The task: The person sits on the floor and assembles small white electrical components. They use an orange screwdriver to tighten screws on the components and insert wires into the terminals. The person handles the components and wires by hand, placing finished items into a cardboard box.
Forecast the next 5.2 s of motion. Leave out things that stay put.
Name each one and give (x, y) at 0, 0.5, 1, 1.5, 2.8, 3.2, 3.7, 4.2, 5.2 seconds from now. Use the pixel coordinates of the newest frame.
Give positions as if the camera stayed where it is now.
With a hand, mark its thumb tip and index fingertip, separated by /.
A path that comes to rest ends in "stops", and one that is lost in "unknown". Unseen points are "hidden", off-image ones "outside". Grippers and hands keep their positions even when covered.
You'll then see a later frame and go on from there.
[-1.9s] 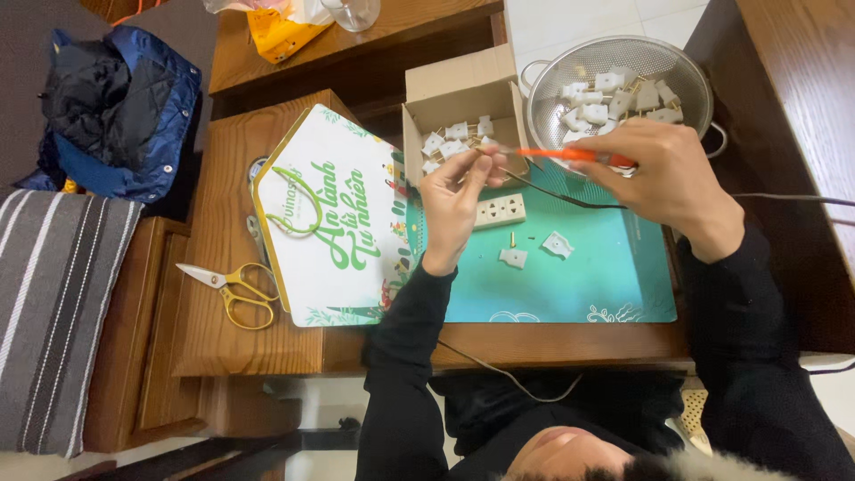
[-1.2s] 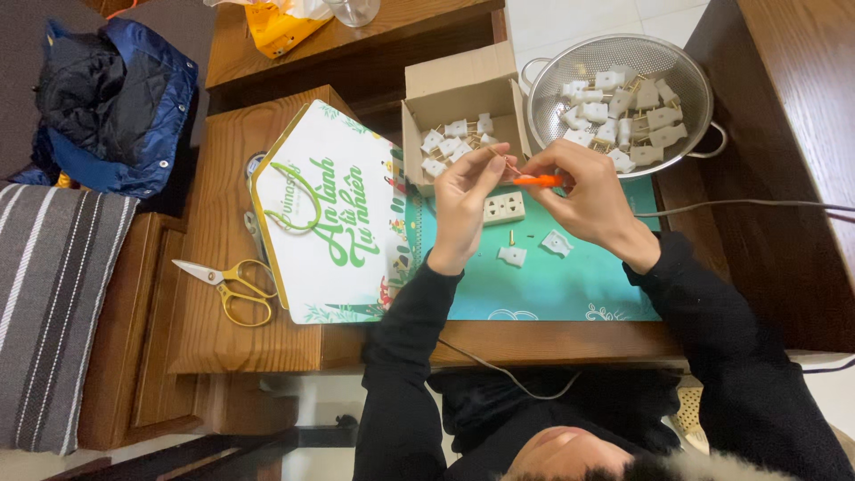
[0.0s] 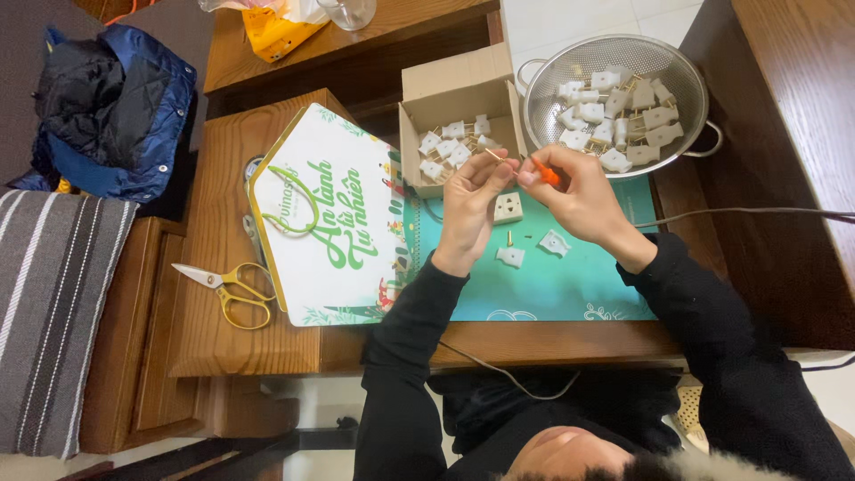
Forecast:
orange screwdriver: (545, 172) (547, 170) (559, 157) (550, 160) (565, 145) (564, 142) (560, 146) (596, 118) (559, 157)
dark two-core electrical cable: (648, 224) (650, 213) (649, 217) (650, 217) (651, 205) (644, 195) (642, 197) (664, 190) (601, 211)
brass plug pin: (496, 155) (513, 159) (523, 163) (522, 166) (514, 166) (516, 167) (515, 167) hidden hidden
left hand: (510, 167)/(504, 148) (521, 170)/(511, 146) (530, 175)/(515, 148) (523, 173)/(507, 146) (505, 168)/(503, 153) (511, 171)/(504, 151) (506, 169)/(505, 156) (507, 185)/(518, 184) (512, 231)/(514, 238)
right hand: (524, 176)/(521, 172) (529, 174)/(528, 167) (542, 156)/(543, 154) (537, 162)/(535, 157) (529, 168)/(538, 144) (532, 165)/(547, 146) (531, 169)/(546, 147) (558, 137)/(577, 121) (557, 188)/(560, 175)

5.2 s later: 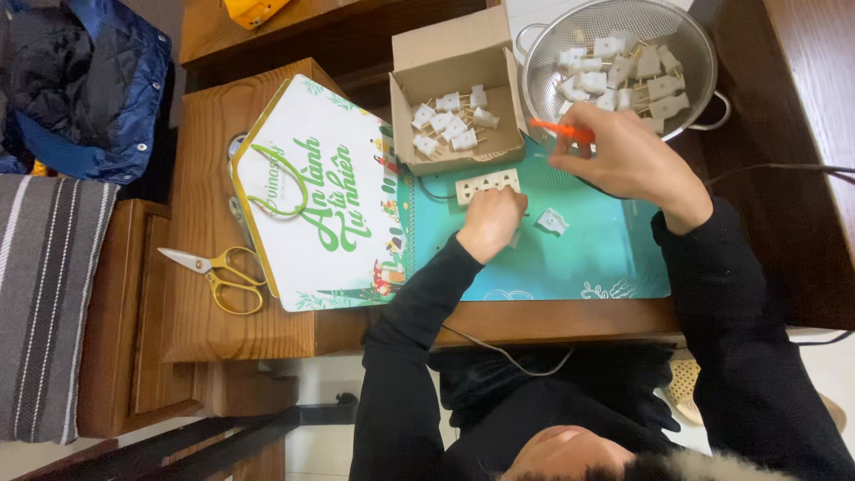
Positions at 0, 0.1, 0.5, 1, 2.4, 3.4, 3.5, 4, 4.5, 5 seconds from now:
orange screwdriver: (561, 131) (560, 138) (549, 168) (550, 169) (550, 125) (552, 126) (557, 125) (562, 126) (562, 122) (565, 119)
dark two-core electrical cable: (608, 192) (610, 195) (711, 191) (607, 210) stops
left hand: (509, 208)/(512, 215) (508, 207)/(510, 215) (506, 208)/(511, 215) (508, 219)/(512, 218) (468, 130)/(466, 109) (474, 132)/(469, 114) (473, 132)/(468, 115) (480, 133)/(478, 110) (481, 133)/(474, 113) (488, 135)/(483, 117)
right hand: (558, 164)/(561, 150) (564, 166)/(563, 156) (567, 188)/(575, 177) (570, 188)/(572, 174) (555, 122)/(548, 119) (554, 123)/(553, 119) (554, 128)/(556, 112) (568, 122)/(576, 102) (583, 112)/(578, 104) (582, 104)/(588, 89)

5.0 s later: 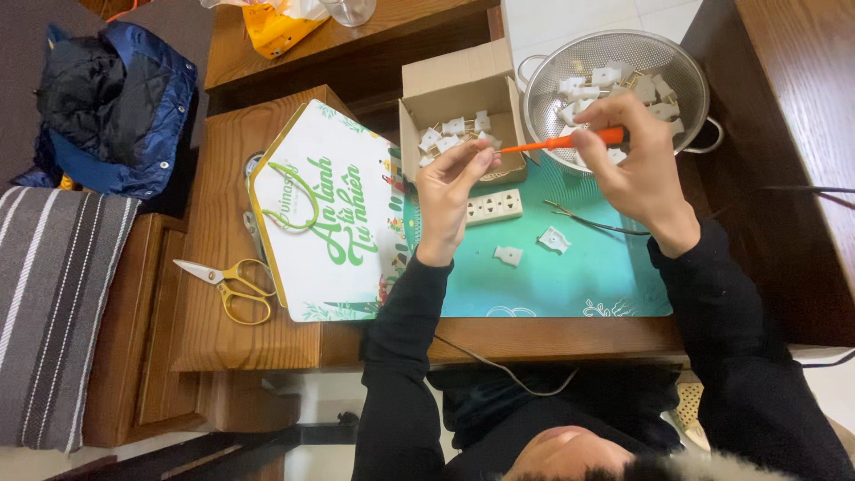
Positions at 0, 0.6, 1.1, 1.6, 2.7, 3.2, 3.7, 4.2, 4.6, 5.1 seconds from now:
orange screwdriver: (561, 142) (562, 142) (570, 145) (574, 149) (575, 148) (576, 150) (575, 150) (595, 127) (591, 125) (586, 140)
brass plug pin: (489, 150) (487, 149) (486, 161) (492, 169) (492, 169) (492, 170) (492, 168) (476, 142) (482, 147) (483, 146)
left hand: (489, 156)/(485, 140) (488, 156)/(486, 138) (494, 165)/(489, 149) (494, 171)/(490, 161) (495, 170)/(491, 157) (495, 172)/(491, 160) (495, 171)/(490, 159) (484, 156)/(469, 117) (477, 155)/(489, 137) (488, 161)/(485, 128)
right hand: (577, 128)/(581, 114) (593, 124)/(585, 126) (596, 141)/(596, 136) (603, 125)/(598, 133) (593, 130)/(605, 139) (606, 133)/(605, 153) (611, 123)/(601, 131) (612, 115)/(626, 116) (612, 111)/(626, 117) (613, 124)/(623, 127)

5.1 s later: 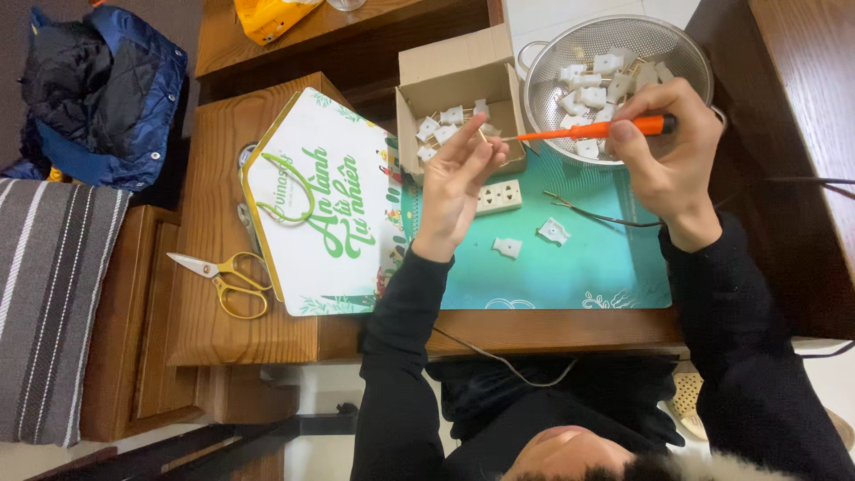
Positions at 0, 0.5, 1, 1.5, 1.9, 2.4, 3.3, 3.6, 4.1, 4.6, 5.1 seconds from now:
orange screwdriver: (589, 131) (581, 135) (577, 137) (578, 138) (585, 130) (589, 127) (586, 140) (570, 149) (556, 162) (543, 167) (553, 169)
left hand: (487, 152)/(484, 117) (493, 153)/(487, 119) (495, 153)/(487, 120) (497, 153)/(489, 120) (490, 150)/(486, 120) (465, 145)/(475, 123) (472, 150)/(481, 130) (475, 152)/(481, 131) (473, 152)/(470, 133) (467, 151)/(466, 132) (473, 156)/(472, 141)
right hand: (616, 114)/(627, 117) (601, 119)/(611, 122) (605, 126)/(602, 121) (595, 134)/(614, 114) (615, 115)/(618, 111) (618, 110)/(626, 113) (618, 123)/(623, 126) (596, 137)/(603, 141) (566, 168)/(579, 162) (555, 173)/(560, 162) (559, 184)/(559, 166)

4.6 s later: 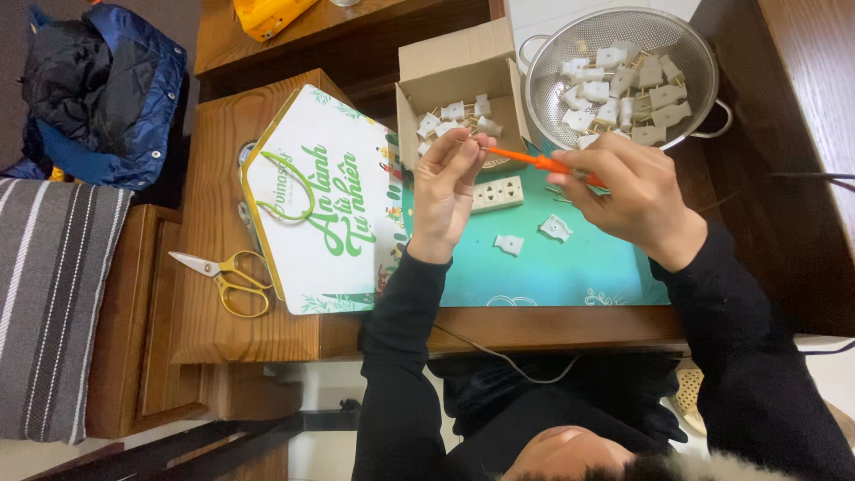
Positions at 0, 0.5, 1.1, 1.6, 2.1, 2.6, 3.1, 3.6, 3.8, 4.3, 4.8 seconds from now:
orange screwdriver: (545, 163) (556, 166) (591, 163) (586, 171) (582, 156) (585, 164) (600, 187) (641, 162) stops
dark two-core electrical cable: (568, 202) (568, 202) (568, 202) (568, 202) (568, 202) (568, 202) (568, 202) (576, 205) (570, 207) (730, 227) (838, 198)
brass plug pin: (472, 139) (474, 144) (454, 155) (456, 160) (461, 161) (462, 148) (485, 141) (493, 136) (492, 138) (495, 133) (503, 130)
left hand: (469, 147)/(467, 128) (474, 152)/(473, 137) (453, 164)/(454, 144) (453, 172)/(463, 148) (461, 175)/(469, 144) (460, 159)/(460, 126) (494, 152)/(487, 117) (502, 147)/(492, 114) (503, 147)/(492, 118) (498, 142)/(492, 118) (494, 134)/(491, 116)
right hand: (558, 169)/(563, 158) (562, 181)/(562, 162) (614, 168)/(622, 159) (603, 174)/(617, 166) (598, 159)/(605, 154) (581, 173)/(580, 152) (613, 195)/(615, 187) (578, 215)/(583, 198) (572, 214)/(576, 206) (565, 185)/(560, 178) (538, 156)/(537, 138)

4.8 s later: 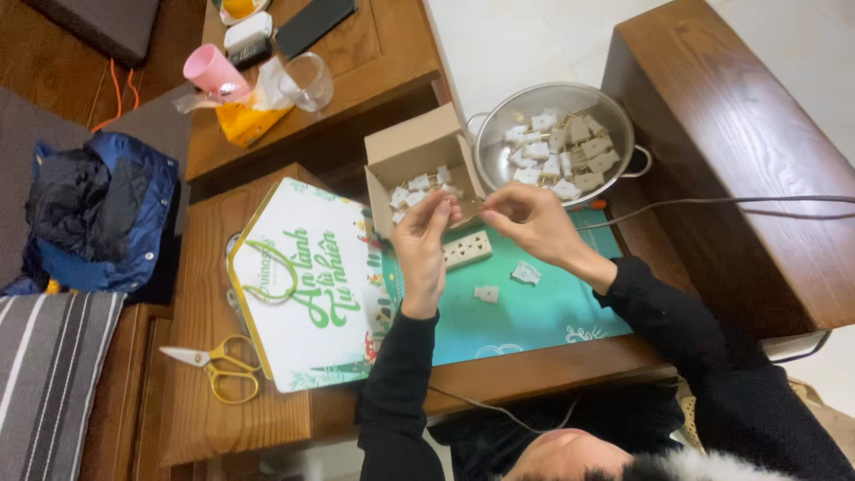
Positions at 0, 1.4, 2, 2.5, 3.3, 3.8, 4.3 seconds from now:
dark two-core electrical cable: (594, 226) (486, 212) (494, 210) (498, 210) (496, 211) (497, 212) (511, 217)
left hand: (445, 204)/(440, 189) (455, 214)/(452, 196) (459, 216)/(456, 198) stops

